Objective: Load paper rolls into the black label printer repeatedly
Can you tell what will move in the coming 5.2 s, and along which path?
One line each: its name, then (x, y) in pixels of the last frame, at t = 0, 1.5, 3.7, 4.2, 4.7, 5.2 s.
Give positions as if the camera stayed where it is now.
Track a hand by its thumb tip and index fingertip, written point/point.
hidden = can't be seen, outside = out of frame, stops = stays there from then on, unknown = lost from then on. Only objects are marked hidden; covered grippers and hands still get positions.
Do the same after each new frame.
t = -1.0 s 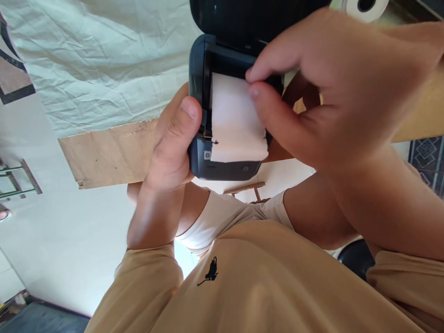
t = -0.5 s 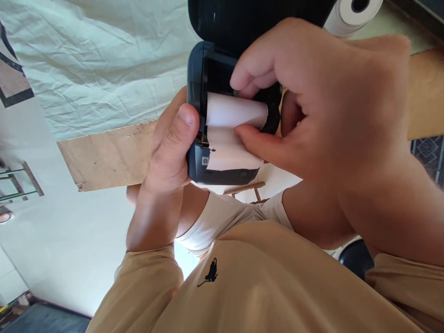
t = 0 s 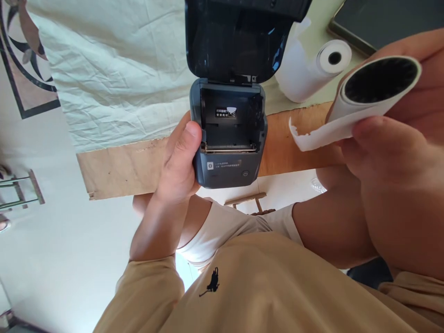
thin paper roll with wide black core: (371, 95) (280, 115) stops
thick paper roll with narrow core: (329, 63) hidden (241, 127) (234, 136) hidden hidden
left hand: (173, 128)/(227, 120) (198, 114)/(233, 113) (182, 148)/(218, 122) (210, 184)/(202, 94) (216, 103)/(216, 63) (215, 143)/(219, 110)

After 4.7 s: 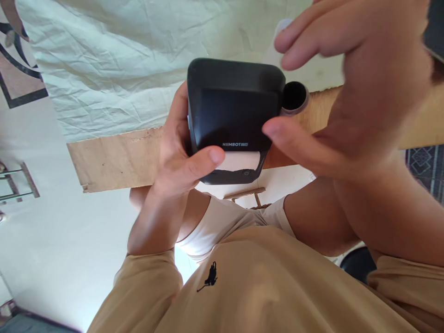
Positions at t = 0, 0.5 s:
left hand: (220, 78)/(219, 35) (218, 128)/(222, 93)
right hand: (257, 117)/(260, 70) (248, 131)/(248, 57)

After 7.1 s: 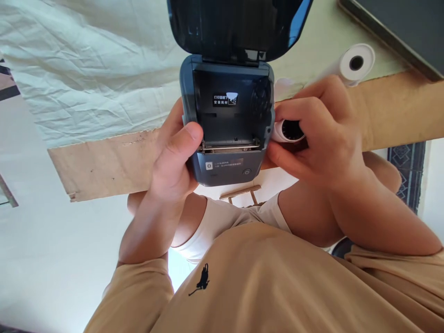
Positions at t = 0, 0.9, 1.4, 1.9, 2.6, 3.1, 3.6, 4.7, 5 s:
black label printer: (228, 113) (227, 124) (225, 117) (220, 115) (220, 117) (228, 113) (228, 117) (249, 100) (229, 113)
thin paper roll with wide black core: (289, 130) (302, 123) (276, 112) (242, 98) (239, 115) (232, 127) hidden hidden hidden
left hand: (206, 118)/(222, 100) (218, 120)/(217, 121) (201, 119)/(219, 117) (207, 27)/(235, 53) (207, 127)/(218, 109) (231, 116)/(200, 42) (229, 159)/(205, 74) unknown
right hand: (273, 138)/(270, 119) (279, 139)/(270, 101) unknown

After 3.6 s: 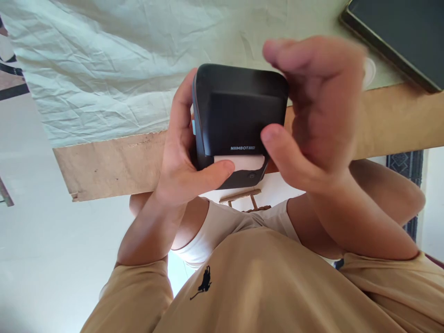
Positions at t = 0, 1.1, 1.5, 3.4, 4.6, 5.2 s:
black label printer: (238, 122) (258, 106) (238, 118) (239, 114) (243, 113) (238, 116)
thin paper roll with wide black core: hidden hidden hidden (408, 38) (327, 59) (327, 59)
thick paper roll with narrow core: (368, 72) (368, 72) (368, 72) (368, 72) (418, 74) hidden
right hand: (270, 134)/(270, 74) (272, 117)/(267, 35) (257, 132)/(247, 72) (333, 70)/(338, 38) (342, 103)/(391, 69) unknown

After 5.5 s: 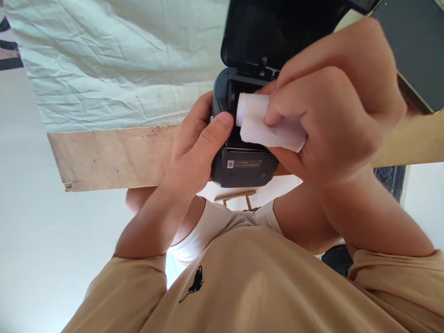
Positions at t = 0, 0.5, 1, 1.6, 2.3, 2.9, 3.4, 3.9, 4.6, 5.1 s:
black label printer: (246, 120) (241, 122) (245, 121) (248, 116) (259, 124) (249, 119) (254, 113) (243, 114) (252, 117) (260, 120)
thick paper roll with narrow core: (267, 117) (263, 121) (267, 112) (248, 131) hidden hidden hidden hidden hidden (257, 128)
left hand: (261, 111)/(229, 125) (267, 111)/(237, 122) (243, 107)/(241, 116) (257, 145)/(236, 76) unknown
right hand: (246, 79)/(261, 122) (255, 107)/(256, 118) (276, 117)/(279, 120) (255, 156)/(259, 156) (312, 131)/(321, 166) (259, 143)/(302, 163) (270, 129)/(295, 160) (257, 146)/(282, 157) (265, 150)/(301, 167) (284, 122)/(276, 134)

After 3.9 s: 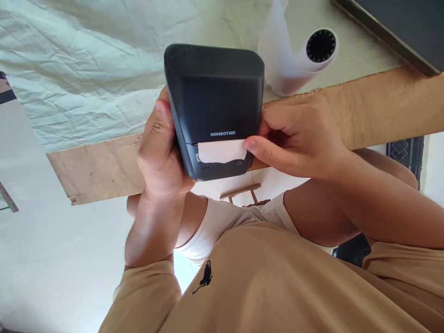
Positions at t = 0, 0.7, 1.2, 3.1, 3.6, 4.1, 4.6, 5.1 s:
black label printer: (216, 109) (224, 110) (228, 113) stops
thin paper roll with wide black core: (314, 55) (314, 55) (314, 55) (299, 86) (299, 90) (300, 93) (297, 90) (270, 94)
thick paper roll with narrow core: hidden hidden (229, 122) (372, 18) stops
left hand: (106, 78)/(199, 94) (133, 72)/(206, 108) (213, 122)/(221, 87) (177, 42)/(216, 42) (201, 104)/(221, 100) (203, 104)/(222, 98) (202, 105)/(220, 95) (198, 106)/(221, 100)
right hand: (238, 140)/(271, 148) (244, 144)/(289, 157) (261, 111)/(256, 125) (281, 111)/(279, 78) (276, 115)/(270, 83) (276, 114)/(273, 72) (284, 112)/(266, 64) unknown

